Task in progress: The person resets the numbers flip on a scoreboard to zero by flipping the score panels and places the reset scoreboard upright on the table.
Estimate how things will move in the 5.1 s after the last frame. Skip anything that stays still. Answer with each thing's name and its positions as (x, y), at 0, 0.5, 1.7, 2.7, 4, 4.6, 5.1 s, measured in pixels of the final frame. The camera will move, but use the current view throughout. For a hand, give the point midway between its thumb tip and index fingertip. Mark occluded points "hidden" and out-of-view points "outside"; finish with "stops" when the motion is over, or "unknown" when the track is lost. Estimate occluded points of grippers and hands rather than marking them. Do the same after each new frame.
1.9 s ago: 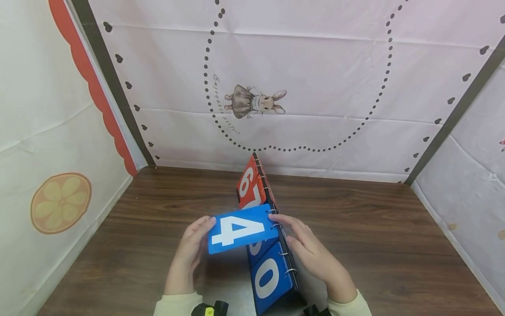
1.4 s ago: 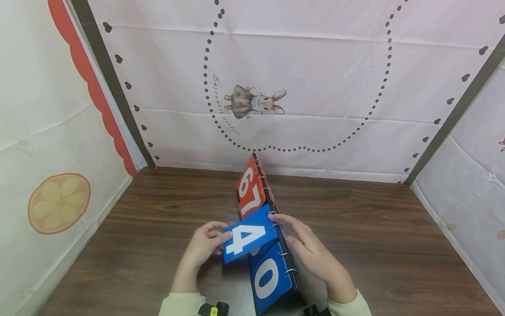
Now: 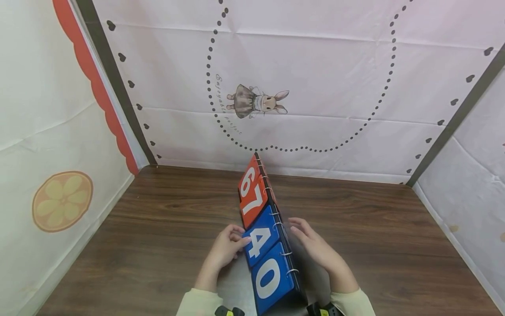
blue number card 3/4: hidden hidden (299, 218) (307, 205) (289, 197) (278, 198) (257, 202)
left hand: (237, 234) (239, 235) (234, 231) (244, 223) (258, 225) stops
right hand: (280, 224) (278, 237) (300, 215) (303, 211) (281, 219) (277, 223) (271, 225)

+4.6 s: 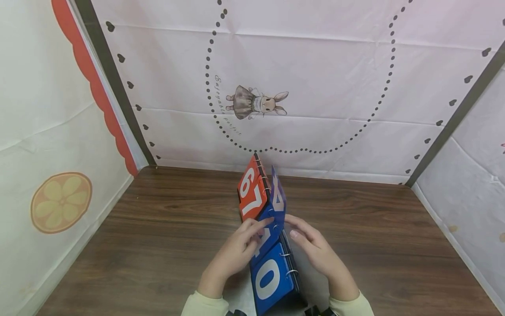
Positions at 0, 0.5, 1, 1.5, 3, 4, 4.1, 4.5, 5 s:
blue number card 3/4: (278, 198) (255, 202) (250, 212) (244, 225) (256, 238) (260, 238) stops
left hand: (258, 227) (254, 228) (212, 215) (204, 213) (233, 235) unknown
right hand: (276, 224) (271, 226) (269, 229) (267, 230) (278, 223) (277, 233) (277, 236) (277, 238) (279, 239)

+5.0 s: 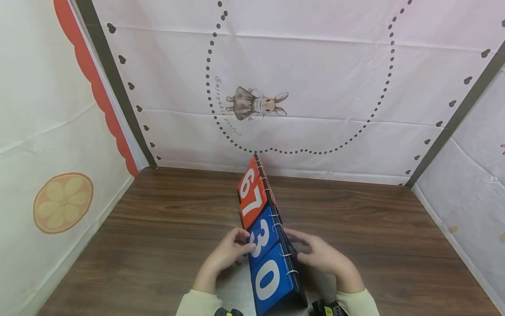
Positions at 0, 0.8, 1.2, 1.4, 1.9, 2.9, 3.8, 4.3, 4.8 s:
blue number card 2/3: hidden (299, 224) (306, 219) (307, 215) (307, 215) (269, 197) (241, 225) (246, 233) (250, 236)
left hand: (243, 240) (251, 227) (258, 230) (259, 230) (259, 229) (259, 228) (202, 214) (223, 222) (230, 228)
right hand: (279, 240) (298, 224) (310, 211) (320, 204) (289, 225) (273, 225) (267, 229) stops

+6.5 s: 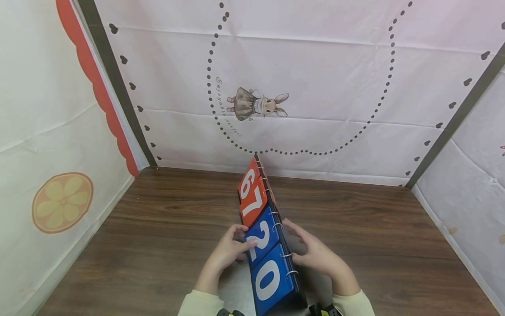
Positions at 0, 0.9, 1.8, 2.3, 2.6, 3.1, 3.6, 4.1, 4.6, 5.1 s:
blue number card 1/2: hidden hidden (300, 220) (306, 214) (308, 209) (307, 206) (293, 198) (278, 199) (247, 211) (241, 219)
left hand: (242, 233) (243, 234) (242, 229) (253, 227) (258, 228) (259, 228) (260, 228) (259, 228) (239, 218) (200, 205)
right hand: (276, 236) (277, 240) (300, 216) (313, 207) (314, 206) (301, 214) (290, 215) (277, 224) (270, 228) (269, 229)

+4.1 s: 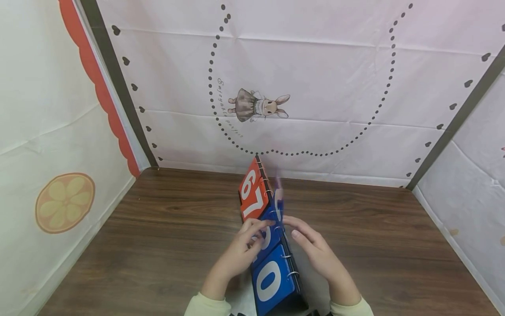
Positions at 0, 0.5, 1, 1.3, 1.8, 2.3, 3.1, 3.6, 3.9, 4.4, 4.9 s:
blue number card 1/2: (279, 200) (249, 211) (241, 215) (243, 218) (245, 228) (249, 236) (259, 239) (259, 238) (262, 238) stops
blue number card 0/1: hidden hidden hidden hidden hidden hidden hidden hidden hidden (295, 244) (293, 233)
left hand: (260, 229) (240, 218) (201, 206) (209, 209) (214, 221) (223, 232) (240, 236) stops
right hand: (278, 224) (271, 229) (270, 229) (270, 231) (271, 229) (277, 227) (282, 227) (280, 237) (276, 239) (278, 239) (286, 233)

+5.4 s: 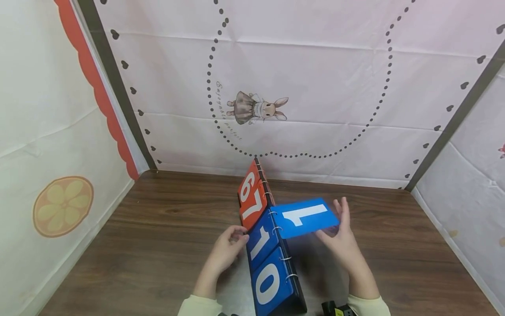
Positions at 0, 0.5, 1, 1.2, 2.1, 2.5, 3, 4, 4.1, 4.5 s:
blue number card 0/1: (305, 218) (306, 211) (301, 204) (285, 200) (253, 206) (239, 222) (243, 233) (252, 239) (254, 240) (258, 240)
left hand: (238, 231) (251, 227) (258, 230) (258, 231) (228, 213) (198, 213) (213, 225) (227, 235) (230, 236) (237, 236)
right hand: (317, 211) (297, 225) (293, 217) (287, 219) (273, 229) (267, 234) (273, 228) (273, 230) (272, 230) (269, 231)

